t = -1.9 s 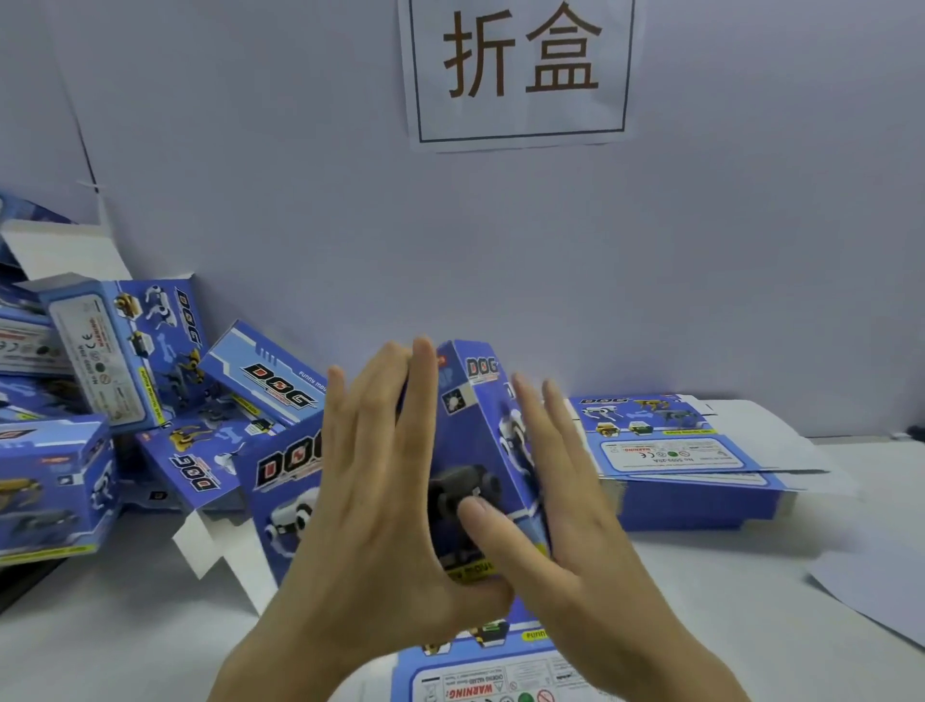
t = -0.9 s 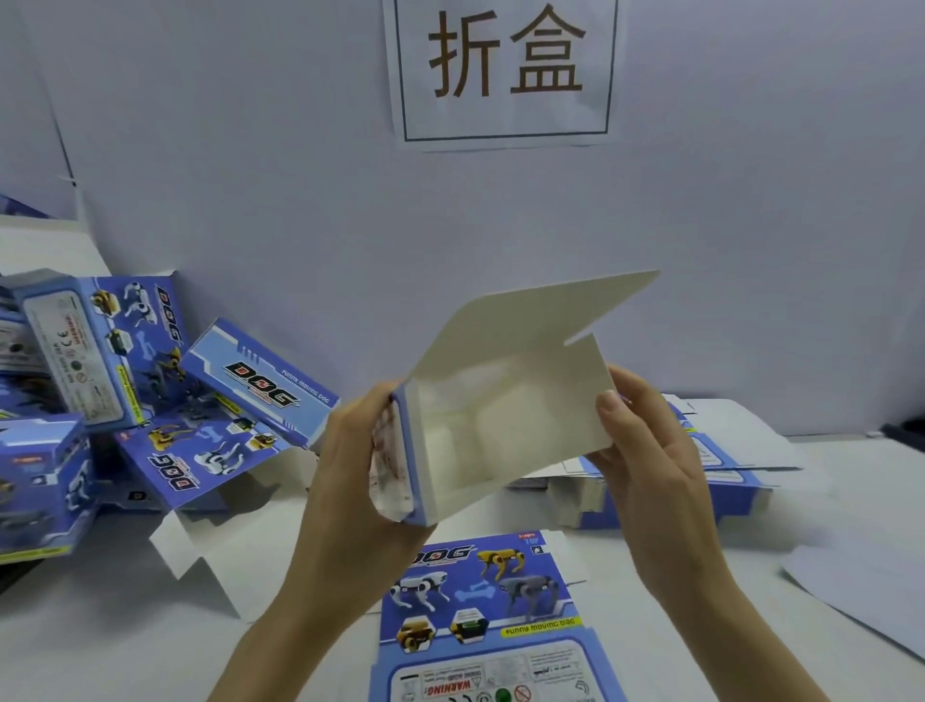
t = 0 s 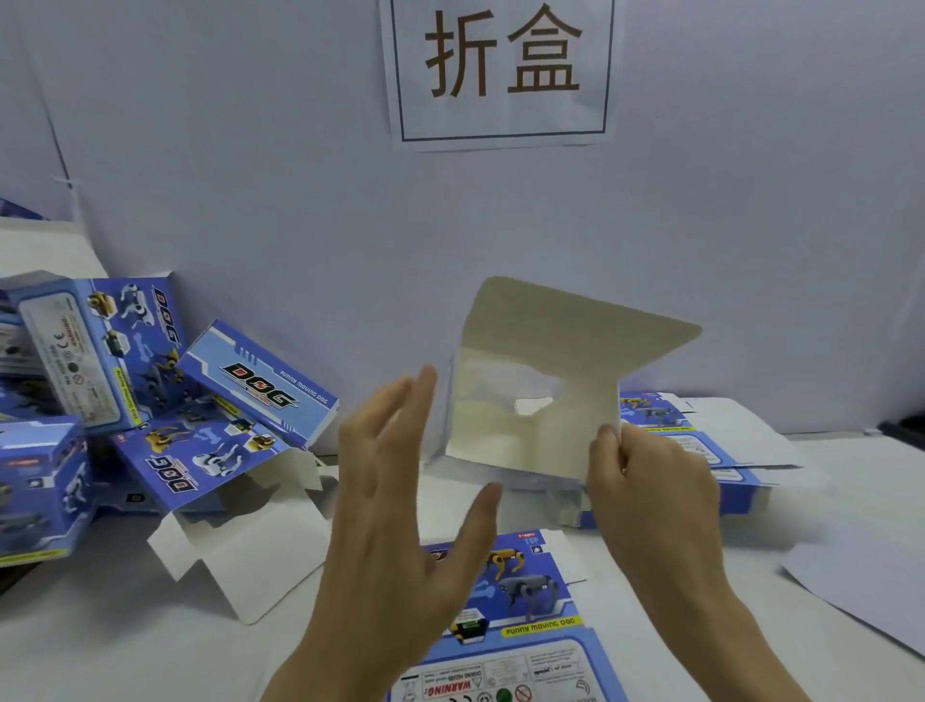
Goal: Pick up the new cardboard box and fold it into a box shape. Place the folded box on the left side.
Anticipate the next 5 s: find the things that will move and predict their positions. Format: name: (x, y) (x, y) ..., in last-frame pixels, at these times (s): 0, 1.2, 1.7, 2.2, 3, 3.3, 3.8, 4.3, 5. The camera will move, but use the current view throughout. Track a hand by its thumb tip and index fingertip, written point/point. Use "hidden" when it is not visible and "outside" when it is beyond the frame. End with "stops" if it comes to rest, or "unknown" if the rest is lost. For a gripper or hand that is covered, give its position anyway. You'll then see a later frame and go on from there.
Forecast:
blue DOG toy cardboard box: (538, 398) (476, 415) (480, 455) (484, 466) (489, 484) (430, 453) (449, 423) (466, 403) outside
left hand: (497, 470)/(437, 367) (515, 542)/(369, 345) (462, 591)/(401, 375) (494, 573)/(418, 367) (510, 598)/(462, 403) (507, 534)/(376, 369) (422, 454)/(417, 427) (416, 471)/(413, 419) (412, 413)/(422, 395)
right hand: (606, 421)/(617, 482) (531, 459)/(512, 431) (592, 406)/(578, 390) (581, 418)/(559, 414) (624, 399)/(600, 378) (600, 395)/(591, 368) (471, 520)/(498, 403) (480, 480)/(507, 408) (466, 526)/(465, 496)

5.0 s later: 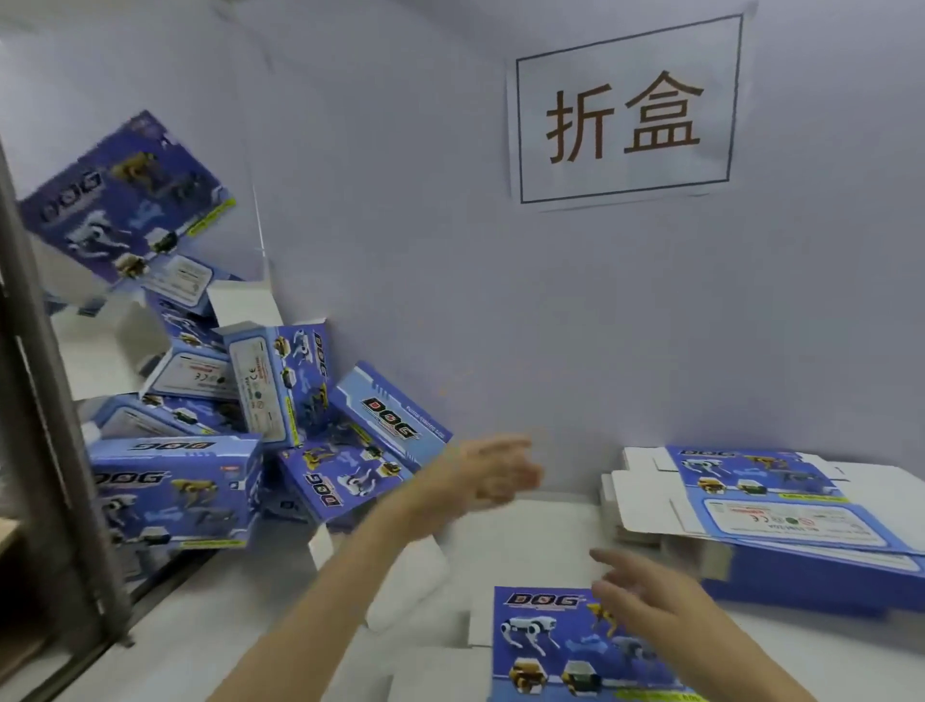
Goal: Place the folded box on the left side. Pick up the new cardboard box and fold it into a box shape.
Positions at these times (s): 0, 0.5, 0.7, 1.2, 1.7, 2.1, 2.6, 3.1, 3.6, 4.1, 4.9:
blue DOG toy cardboard box: (127, 200) (295, 615) stops
blue DOG toy cardboard box: (571, 651) (609, 678) (604, 671) (607, 458) (639, 477) (649, 483) (620, 496) (639, 529) (661, 513) (664, 502) (687, 536)
left hand: (531, 458)/(537, 440) (593, 697)/(566, 588) (589, 646)/(567, 561) (479, 412)/(475, 420) (538, 462)/(526, 417) (549, 474)/(526, 417) (520, 486)/(511, 462) (536, 492)/(533, 482) (543, 480)/(525, 453) (612, 579)/(562, 443) (621, 605)/(581, 464)
right hand: (581, 575)/(577, 544) (631, 654)/(656, 637) (640, 634)/(658, 605) (650, 498)/(668, 448) (622, 515)/(636, 452) (660, 511)/(634, 523) (674, 496)/(667, 521) (690, 498)/(669, 480) (695, 484)/(678, 466) (756, 446)/(670, 433) (699, 493)/(662, 489)

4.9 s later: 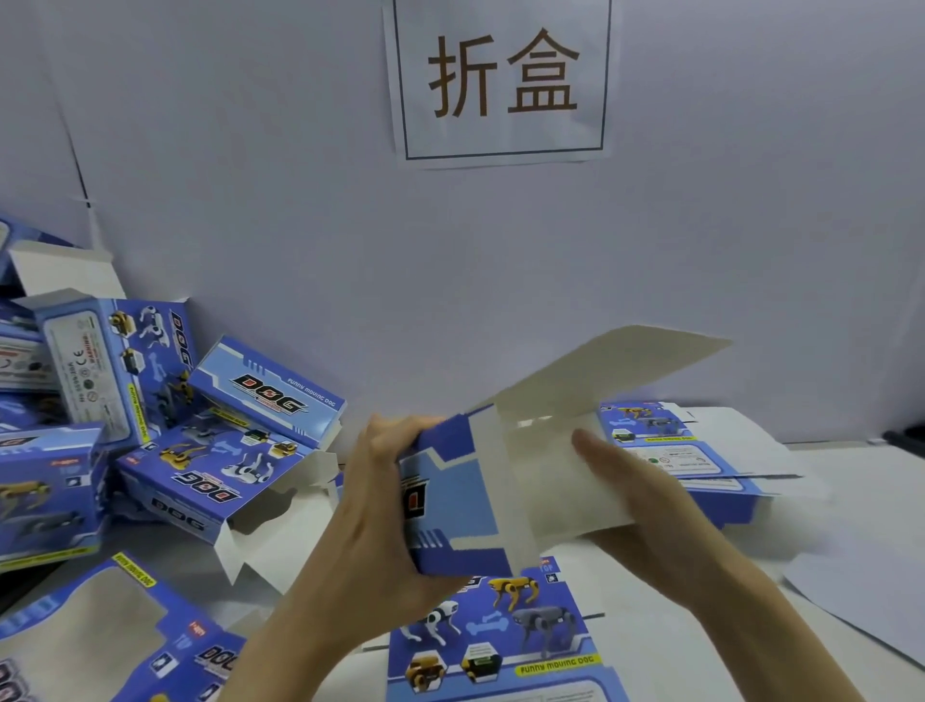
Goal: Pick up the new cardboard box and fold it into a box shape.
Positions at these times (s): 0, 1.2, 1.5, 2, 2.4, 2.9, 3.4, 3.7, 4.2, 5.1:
blue DOG toy cardboard box: (506, 478) (457, 473) (496, 465) (469, 444) (472, 447) (477, 449) (474, 457) (479, 460) (472, 459) (445, 456)
left hand: (495, 559)/(450, 422) (404, 437)/(403, 482) (405, 410)/(415, 435) (499, 521)/(374, 362) unknown
right hand: (565, 440)/(535, 441) (517, 462)/(535, 507) (562, 473)/(545, 459) (527, 428)/(521, 455) unknown

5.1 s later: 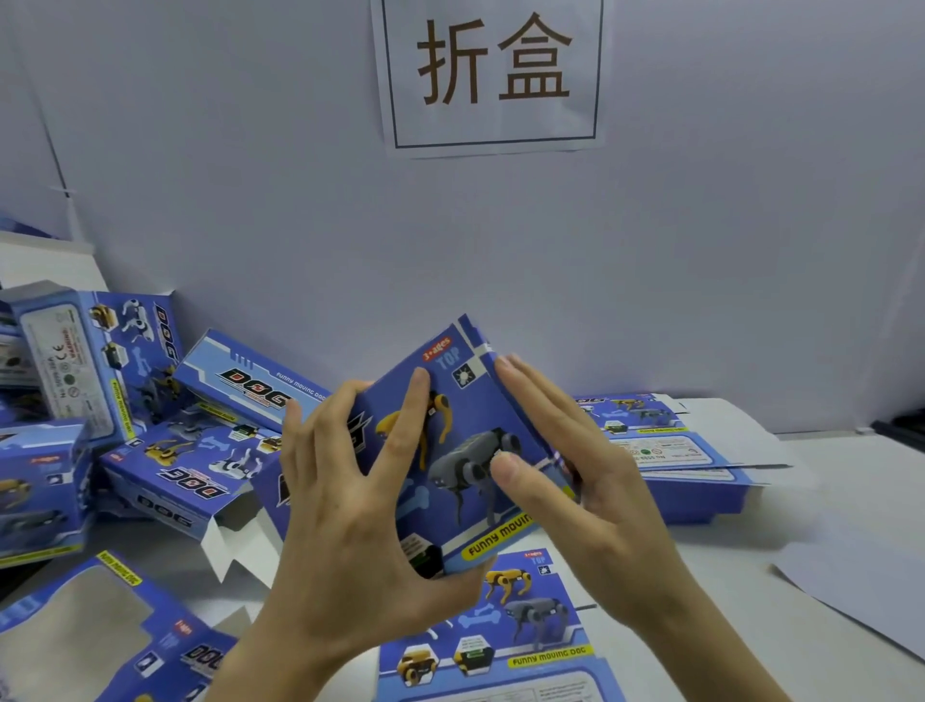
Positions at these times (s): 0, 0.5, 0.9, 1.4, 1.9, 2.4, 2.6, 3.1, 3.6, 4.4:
blue DOG toy cardboard box: (434, 449) (434, 470) (465, 430) (467, 430) (469, 430) (446, 372) (488, 389) (483, 405) (465, 433) (448, 510)
left hand: (489, 554)/(420, 360) (508, 579)/(440, 377) (517, 542)/(397, 350) unknown
right hand: (496, 451)/(490, 359) (478, 516)/(492, 349) (475, 525)/(530, 326) (472, 493)/(546, 312) (475, 463)/(513, 344) (533, 420)/(535, 371) (521, 451)/(498, 428) (589, 443)/(544, 398) (527, 427)/(523, 422) (542, 435)/(546, 393)

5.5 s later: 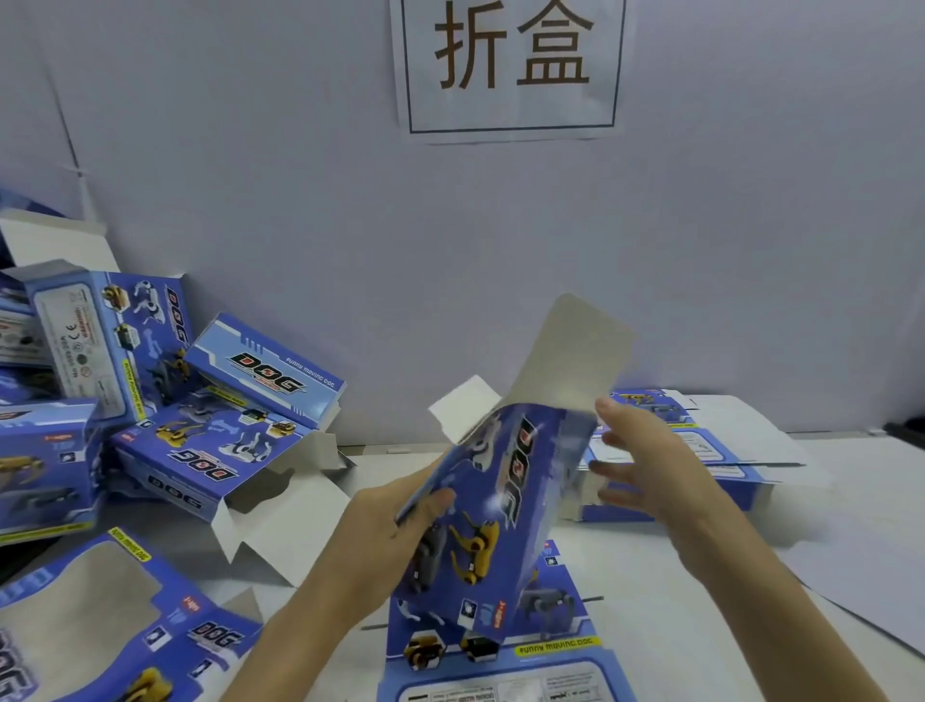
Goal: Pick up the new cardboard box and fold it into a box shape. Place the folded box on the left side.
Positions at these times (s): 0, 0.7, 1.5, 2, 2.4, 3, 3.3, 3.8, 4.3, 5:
blue DOG toy cardboard box: (491, 499) (513, 455) (500, 450) (522, 480) (524, 481) (418, 446) (443, 420) (434, 408) (418, 375) outside
blue DOG toy cardboard box: (499, 651) (499, 651) (499, 651) (499, 651) (499, 651) (499, 651) (499, 651) (499, 651) (499, 651) (459, 610)
left hand: (450, 491)/(463, 491) (517, 565)/(414, 375) (501, 574)/(441, 368) (523, 590)/(486, 401) (533, 590)/(493, 409) (452, 452)/(340, 365) (408, 426)/(420, 434) (401, 422)/(425, 448) (327, 419)/(356, 437) (458, 599)/(435, 574)
right hand: (589, 397)/(582, 400) (649, 370)/(615, 373) (650, 373)/(661, 336) (687, 355)/(667, 367) (644, 372)/(630, 373) (460, 546)/(499, 394) (477, 511)/(504, 384) (482, 487)/(534, 367) (499, 467)/(506, 393) (485, 578)/(495, 578)

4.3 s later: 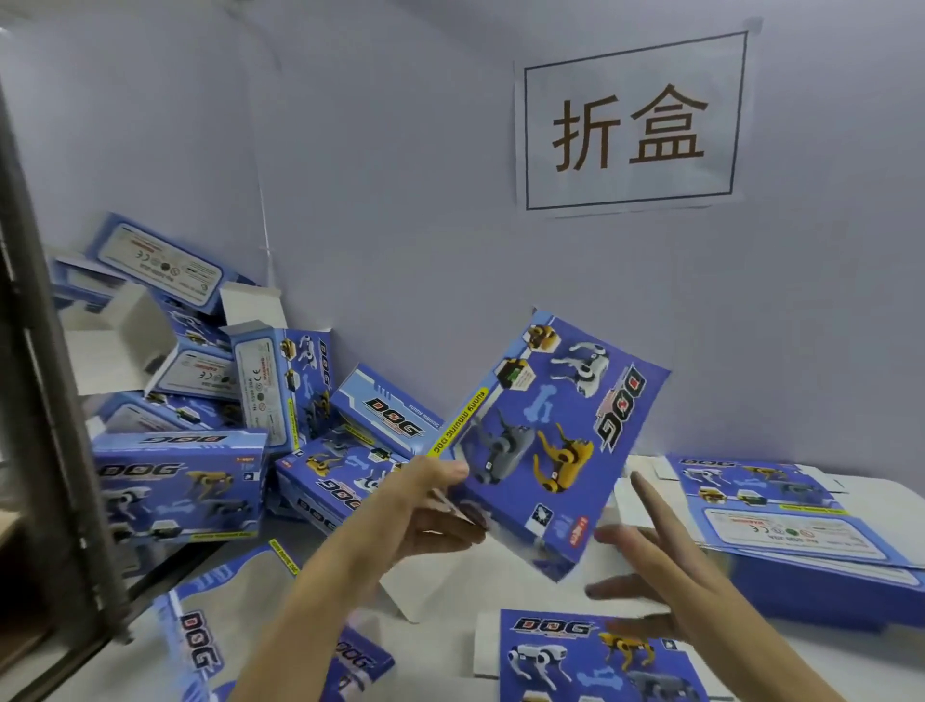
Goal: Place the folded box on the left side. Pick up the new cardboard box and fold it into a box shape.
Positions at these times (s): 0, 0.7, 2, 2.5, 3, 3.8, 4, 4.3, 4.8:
blue DOG toy cardboard box: (549, 441) (52, 173) hidden hidden hidden hidden hidden hidden hidden
blue DOG toy cardboard box: (593, 661) (573, 675) (630, 442) (642, 459) (628, 498) (630, 502) (628, 505) (634, 499) (666, 498)
left hand: (468, 473)/(479, 487) (564, 665)/(537, 633) (508, 445)/(499, 398) (544, 464)/(523, 403) (575, 513)/(533, 450) (536, 491)/(525, 465) (538, 491)/(526, 467) (549, 485)/(529, 452) (588, 602)/(545, 464)
right hand: (622, 535)/(621, 459) (596, 648)/(605, 650) (698, 480)/(716, 421) (693, 491)/(704, 420) (654, 510)/(658, 523) (676, 498)/(681, 529) (678, 498)/(678, 526) (682, 501)/(676, 504) (851, 512)/(712, 462)

